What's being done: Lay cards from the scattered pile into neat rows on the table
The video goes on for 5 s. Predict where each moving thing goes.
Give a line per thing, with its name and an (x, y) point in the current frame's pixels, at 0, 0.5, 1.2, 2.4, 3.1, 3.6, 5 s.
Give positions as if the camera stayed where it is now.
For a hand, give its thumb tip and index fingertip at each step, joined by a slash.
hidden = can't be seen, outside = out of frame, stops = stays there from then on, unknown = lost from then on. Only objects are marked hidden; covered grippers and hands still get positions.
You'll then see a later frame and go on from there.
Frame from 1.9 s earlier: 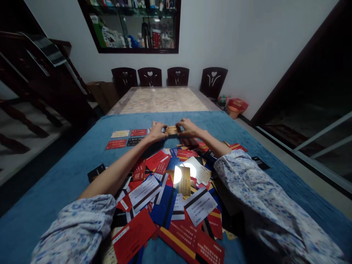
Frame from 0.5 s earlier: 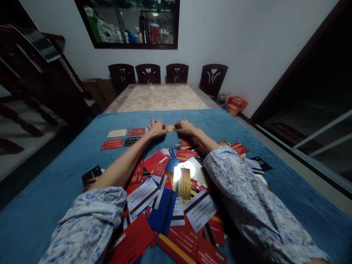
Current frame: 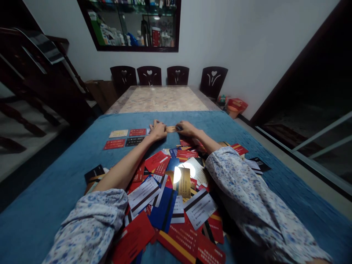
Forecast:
left hand: (165, 134)/(167, 133) (168, 136)/(171, 133) (183, 146)/(183, 145) (180, 147)/(181, 151) (173, 143)/(180, 142) (174, 142)/(179, 141) (173, 143)/(176, 143)
right hand: (177, 131)/(176, 129) (184, 134)/(180, 131) (188, 146)/(189, 144) (190, 148)/(186, 147) (190, 144)/(187, 144) (189, 141)/(186, 138) (185, 142)/(181, 139)

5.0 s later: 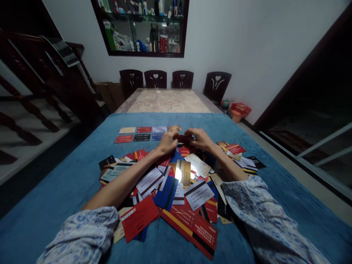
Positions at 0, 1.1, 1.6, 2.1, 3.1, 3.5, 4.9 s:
red card with white text: (184, 139) (181, 139) (178, 138) (174, 138) (149, 130) (143, 128) (142, 130)
left hand: (176, 140)/(180, 140) (172, 139)/(176, 135) (171, 144)/(176, 135) (168, 145)/(171, 137) (145, 136)/(147, 129) (139, 133)/(142, 128) (138, 134)/(140, 134)
right hand: (188, 139)/(184, 136) (185, 144)/(181, 134) (184, 145)/(181, 133) (180, 145)/(179, 135) (158, 134)/(158, 130) (152, 133)/(152, 129) (149, 133)/(150, 131)

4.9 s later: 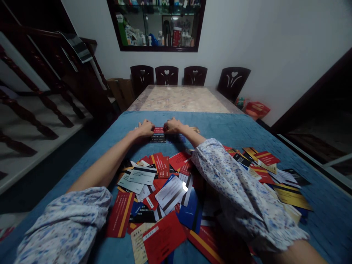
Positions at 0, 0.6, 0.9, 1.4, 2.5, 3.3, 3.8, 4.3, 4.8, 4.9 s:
red card with gold emblem: (177, 161) (177, 161) (177, 161) (177, 161) (181, 161) (181, 153) (178, 150) stops
left hand: (152, 133)/(153, 133) (158, 139)/(163, 135) (167, 148)/(170, 145) (177, 163)/(174, 164) (180, 167)/(176, 167) (173, 152)/(176, 156) (168, 151)/(176, 148) (167, 150)/(176, 142) stops
right hand: (165, 133)/(165, 130) (172, 139)/(169, 134) (181, 150)/(176, 146) (186, 164)/(180, 157) (187, 165)/(183, 158) (187, 151)/(183, 152) unknown

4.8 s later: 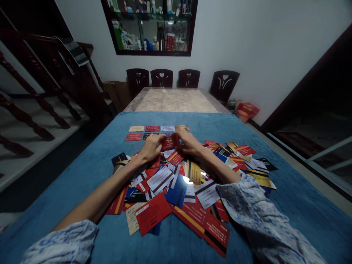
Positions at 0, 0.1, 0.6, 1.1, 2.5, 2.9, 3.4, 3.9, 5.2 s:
red card with gold emblem: (169, 143) (169, 143) (169, 141) (176, 140) (184, 133) stops
left hand: (159, 144)/(166, 137) (160, 144)/(166, 137) (164, 147)/(166, 136) (170, 146)/(171, 139) (179, 138)/(179, 136) (179, 138)/(180, 136) (179, 138)/(180, 138) (172, 144)/(176, 142) (173, 155)/(171, 159)
right hand: (179, 146)/(171, 135) (179, 146)/(171, 135) (177, 146)/(173, 134) (184, 144)/(180, 136) (190, 137)/(188, 133) (190, 138)/(188, 134) (190, 138)/(188, 133) (186, 138)/(181, 135) (184, 157)/(175, 154)

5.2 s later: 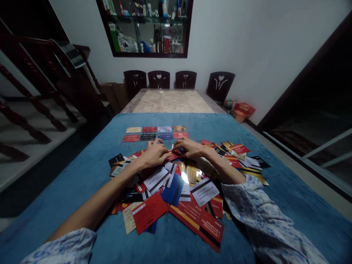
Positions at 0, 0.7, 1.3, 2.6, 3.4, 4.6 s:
red card with yellow stripe: (173, 155) (171, 152) (170, 147) (170, 141) (174, 141) (169, 147)
left hand: (170, 155)/(167, 159) (167, 154)/(168, 155) (162, 146)/(165, 148) (161, 146)/(165, 146) (160, 142)/(164, 143) (160, 148)/(164, 143)
right hand: (180, 157)/(172, 154) (177, 152)/(173, 153) (178, 147)/(176, 149) (177, 139)/(176, 140) (175, 138)/(172, 136) (174, 145)/(170, 142)

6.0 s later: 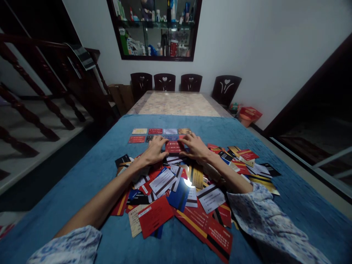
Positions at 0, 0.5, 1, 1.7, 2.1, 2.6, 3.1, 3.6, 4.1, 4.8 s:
red card with yellow stripe: (174, 147) (166, 141) (157, 133) stops
left hand: (167, 153)/(169, 143) (160, 147)/(163, 139) (151, 138)/(154, 132) (149, 135)/(151, 131) (149, 135)/(152, 133) (149, 135)/(152, 133) (150, 135)/(151, 135) (150, 135)/(153, 134) (158, 145)/(162, 144) (173, 161)/(173, 158)
right hand: (180, 153)/(177, 141) (175, 148)/(172, 140) (165, 138)/(164, 134) (161, 135)/(160, 131) (161, 135)/(161, 132) (161, 135)/(161, 133) (161, 135)/(161, 133) (161, 134)/(161, 131) (171, 140)/(168, 139) (181, 160)/(177, 154)

